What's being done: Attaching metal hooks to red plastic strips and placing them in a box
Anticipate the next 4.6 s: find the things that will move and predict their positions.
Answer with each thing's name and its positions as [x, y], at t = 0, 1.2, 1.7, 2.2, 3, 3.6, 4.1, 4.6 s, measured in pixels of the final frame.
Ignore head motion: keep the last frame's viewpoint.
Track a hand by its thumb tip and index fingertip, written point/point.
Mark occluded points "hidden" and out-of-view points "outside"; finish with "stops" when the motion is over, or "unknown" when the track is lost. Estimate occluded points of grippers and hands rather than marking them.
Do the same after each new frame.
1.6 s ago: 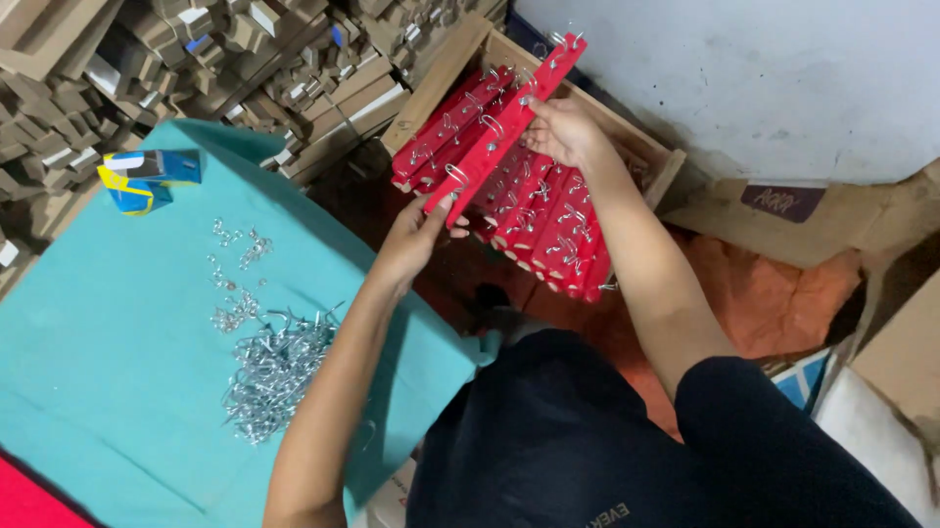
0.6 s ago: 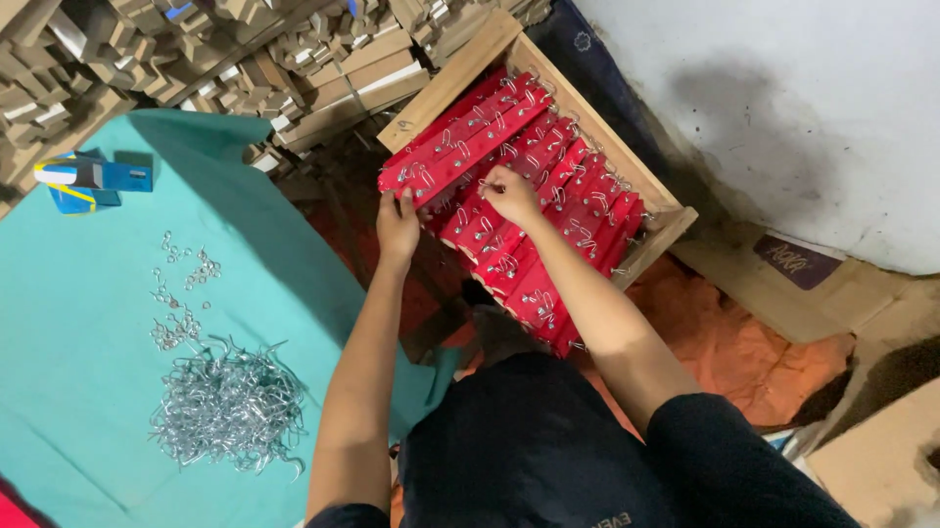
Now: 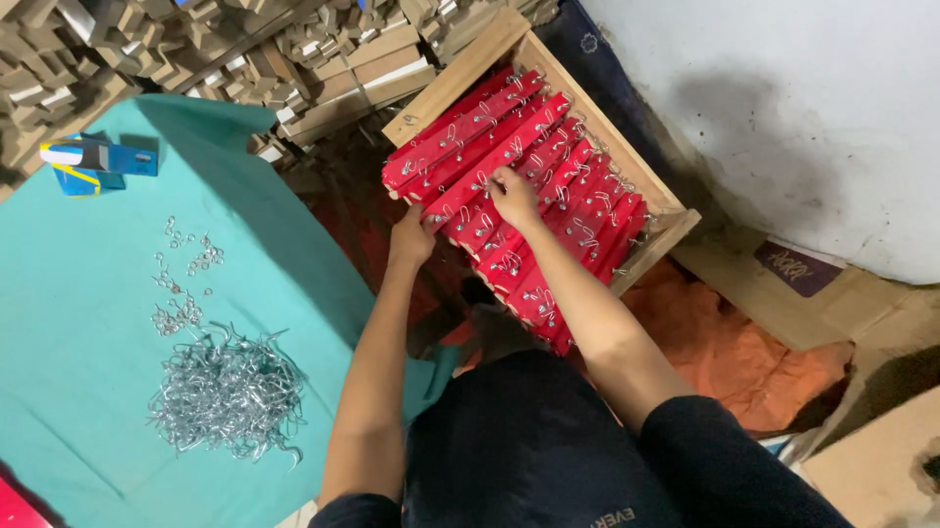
red strip with metal hooks: [495, 160] [480, 173] stops
long red strip: hidden outside outside outside outside [53, 442] [41, 455] [55, 446]
left hand: [435, 217]/[430, 209] [328, 299]/[329, 256] outside outside outside [112, 510]/[2, 490] [94, 519]/outside [37, 515]/outside
right hand: [485, 186]/[488, 181] [366, 239]/[354, 229] outside outside outside [25, 486]/[54, 439] [21, 502]/[23, 443] [43, 494]/[40, 431]

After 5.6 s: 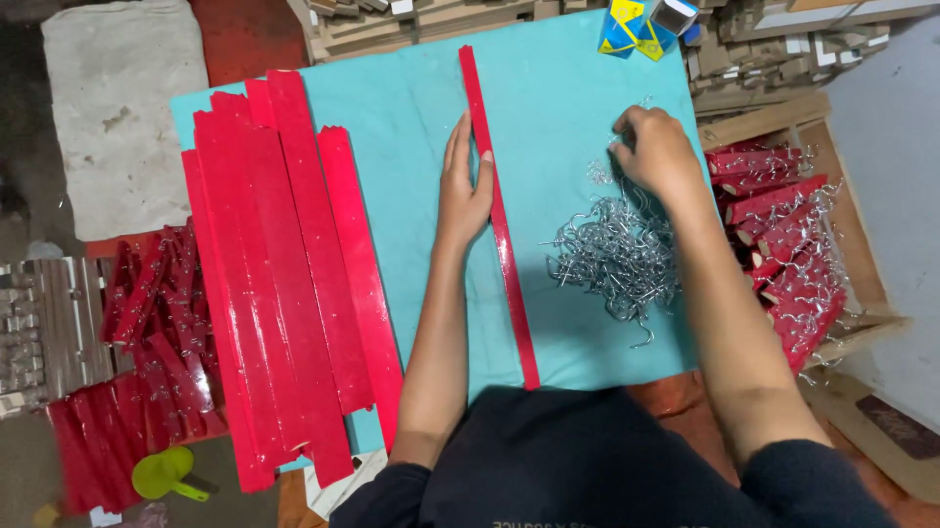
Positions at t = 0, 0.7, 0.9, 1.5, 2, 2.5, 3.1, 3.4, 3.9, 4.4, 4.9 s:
small metal screw eye: hidden [604, 141] [578, 124] [476, 98] [474, 102] [476, 99] [474, 101] [472, 100] [466, 103] [471, 101] [476, 102]
right hand: [613, 149]/[614, 133] [618, 138]/[604, 135] [592, 120]/[582, 124] [487, 92]/[475, 92] [488, 97]/[477, 96] [488, 87]/[476, 78] [491, 87]/[475, 78] [483, 92]/[474, 81] [475, 103]/[473, 96] [479, 101]/[468, 101] [482, 103]/[485, 101]

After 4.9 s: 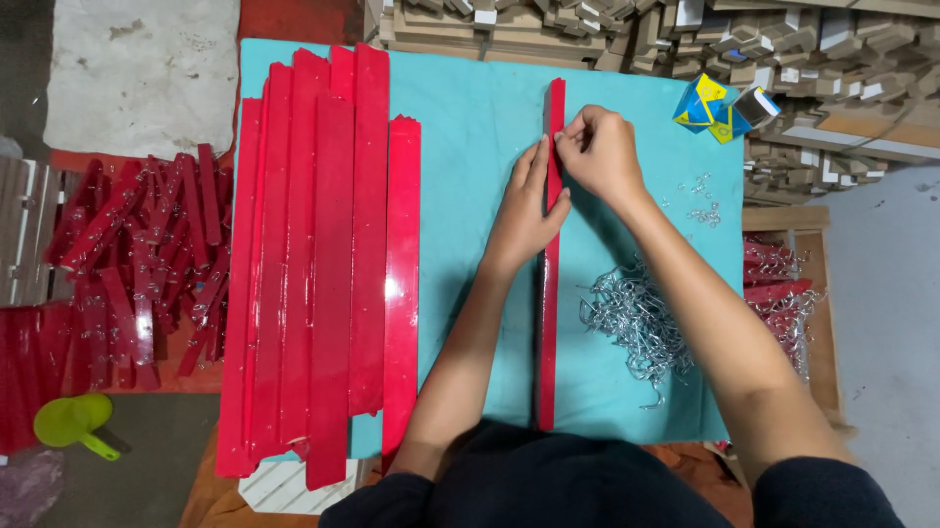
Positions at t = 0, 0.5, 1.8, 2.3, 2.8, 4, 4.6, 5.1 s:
right hand: [561, 139]/[565, 139] [568, 137]/[559, 133] [557, 135]/[558, 131] [554, 136]/[560, 134] [549, 136]/[563, 137] [550, 146]/[549, 127] [547, 137]/[560, 138] [558, 127]/[566, 130]

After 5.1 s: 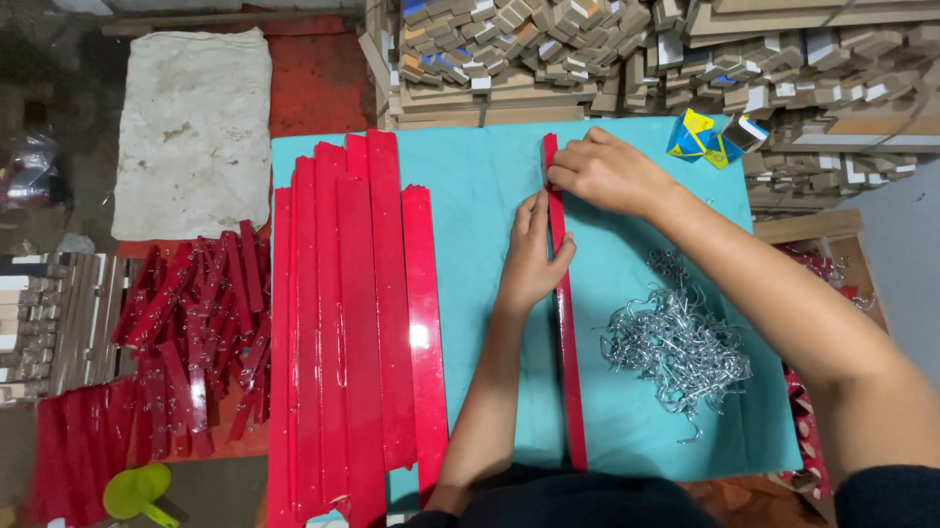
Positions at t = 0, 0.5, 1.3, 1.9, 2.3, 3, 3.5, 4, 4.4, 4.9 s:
long red strip: [564, 299] [564, 300] [564, 299] [564, 298] [564, 297] [565, 295] [563, 294] [565, 297] [565, 266] [573, 262]
small metal screw eye: hidden hidden hidden hidden hidden hidden [672, 235] [665, 234] [660, 238] [605, 328]
left hand: [569, 237]/[545, 187] [568, 238]/[545, 188] [568, 237]/[545, 189] [567, 239]/[543, 192] [568, 238]/[546, 188] [567, 238]/[544, 184] [569, 236]/[549, 191] [582, 320]/[552, 264] [576, 315]/[557, 263] [605, 370]/[564, 300]
right hand: [556, 176]/[563, 178] [561, 185]/[554, 173] [551, 187]/[562, 187] [565, 178]/[561, 184] [553, 186]/[563, 194] [610, 169]/[611, 185] [679, 241]/[679, 234] [670, 235]/[668, 231] [671, 241]/[668, 236] [616, 328]/[609, 318]

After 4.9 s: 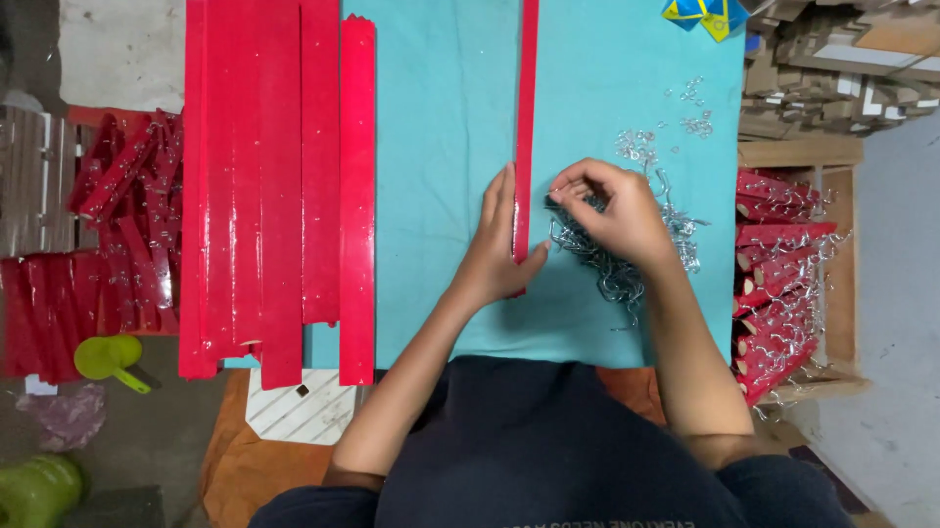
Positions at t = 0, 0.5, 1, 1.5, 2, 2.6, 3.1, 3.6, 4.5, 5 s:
long red strip: [526, 117] [526, 113] [527, 109] [528, 100] [528, 95] [528, 104] [525, 110] stops
small metal screw eye: [551, 197] [527, 221] [525, 220] [522, 220] stops
left hand: [545, 246]/[510, 162] [535, 267]/[511, 186] [527, 272]/[512, 192] [529, 272]/[514, 191] [528, 269]/[512, 188] [521, 273]/[508, 186] stops
right hand: [562, 198]/[556, 185] [529, 218]/[538, 217] [526, 222]/[532, 226] [528, 230]/[527, 219] [526, 227]/[534, 228] [518, 220]/[535, 234] [519, 230]/[519, 221] [519, 228]/[518, 223] [517, 226]/[517, 221] [511, 221]/[529, 232]

